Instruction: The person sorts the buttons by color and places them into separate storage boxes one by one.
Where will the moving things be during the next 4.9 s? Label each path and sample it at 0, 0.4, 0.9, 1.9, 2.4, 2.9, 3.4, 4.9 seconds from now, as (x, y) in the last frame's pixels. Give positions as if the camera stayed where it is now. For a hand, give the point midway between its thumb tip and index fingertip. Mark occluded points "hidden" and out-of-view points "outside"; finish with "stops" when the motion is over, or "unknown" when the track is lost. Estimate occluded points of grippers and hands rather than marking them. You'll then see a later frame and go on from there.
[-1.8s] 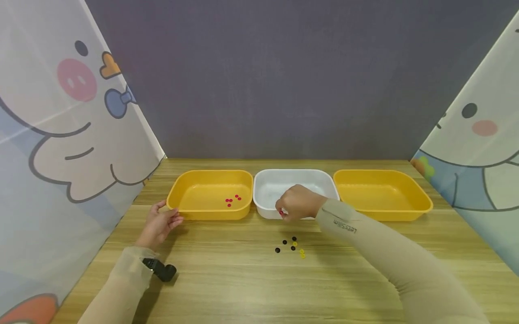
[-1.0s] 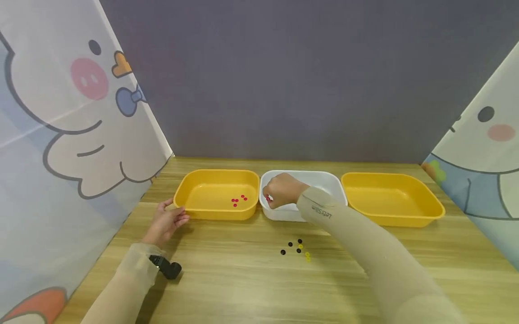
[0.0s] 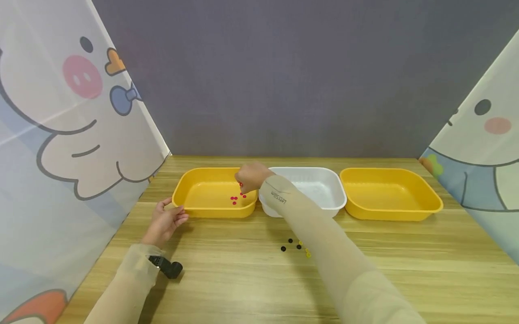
right hand: (244, 189) (235, 185) (232, 182) (260, 192) (276, 205) (291, 224) (308, 242) (312, 257)

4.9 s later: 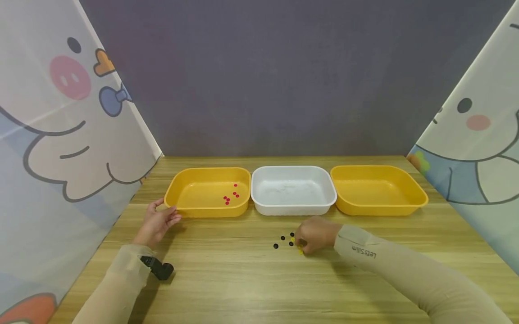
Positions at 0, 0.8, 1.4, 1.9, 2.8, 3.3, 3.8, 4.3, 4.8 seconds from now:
yellow button: (301, 247) (300, 247) (302, 228) (302, 216) (304, 202) (306, 196) (304, 186) (298, 179) (294, 177)
right hand: (304, 254) (306, 253) (306, 235) (304, 221) (306, 204) (309, 198) (307, 191) (300, 182) (297, 180)

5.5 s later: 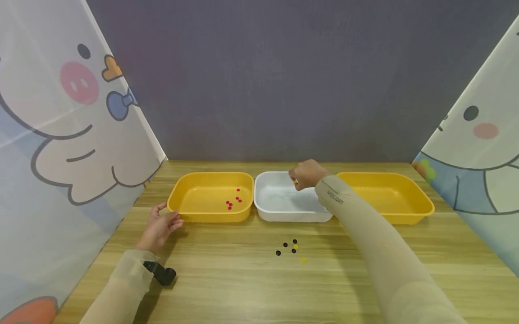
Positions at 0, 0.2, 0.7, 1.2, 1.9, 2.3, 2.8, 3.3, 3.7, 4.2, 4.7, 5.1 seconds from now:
yellow button: (296, 183) (297, 183) (297, 184) (294, 198) stops
right hand: (298, 186) (297, 186) (298, 187) (301, 188) (293, 205) (290, 213) (293, 231) (300, 251) (303, 263) (304, 265) stops

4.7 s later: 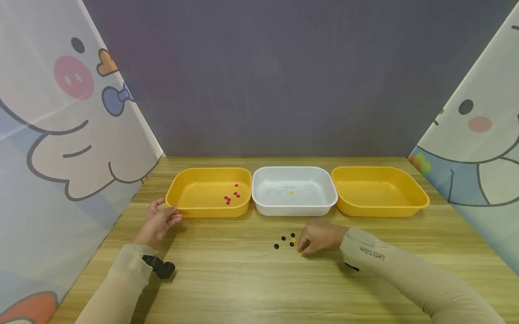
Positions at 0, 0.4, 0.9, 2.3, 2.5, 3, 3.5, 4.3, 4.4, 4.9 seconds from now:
yellow button: (301, 253) (300, 253) (300, 251) (298, 221) (298, 218) (299, 205) (302, 192) (302, 185) (301, 183) (300, 179)
right hand: (302, 260) (302, 261) (302, 255) (301, 225) (301, 221) (302, 206) (305, 194) (304, 186) (304, 185) (301, 180)

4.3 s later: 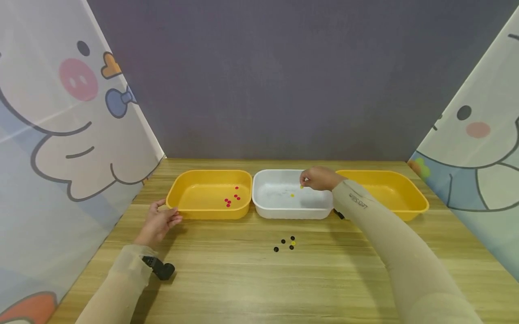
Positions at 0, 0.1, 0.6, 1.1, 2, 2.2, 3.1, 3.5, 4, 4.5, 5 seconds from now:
right hand: (304, 188) (304, 187) (301, 182) (301, 180) (300, 183) (299, 183) (298, 202) (297, 219) (300, 242) (297, 253) (295, 250)

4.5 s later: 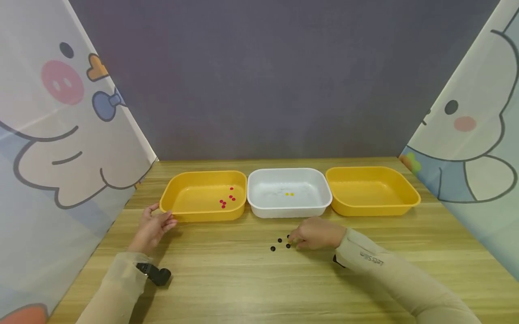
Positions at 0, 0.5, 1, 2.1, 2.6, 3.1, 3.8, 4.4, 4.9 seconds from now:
yellow button: (290, 242) (291, 241) (294, 244) (296, 243) (302, 238) (307, 235) stops
right hand: (294, 252) (292, 249) (296, 252) (298, 251) (303, 246) (313, 240) stops

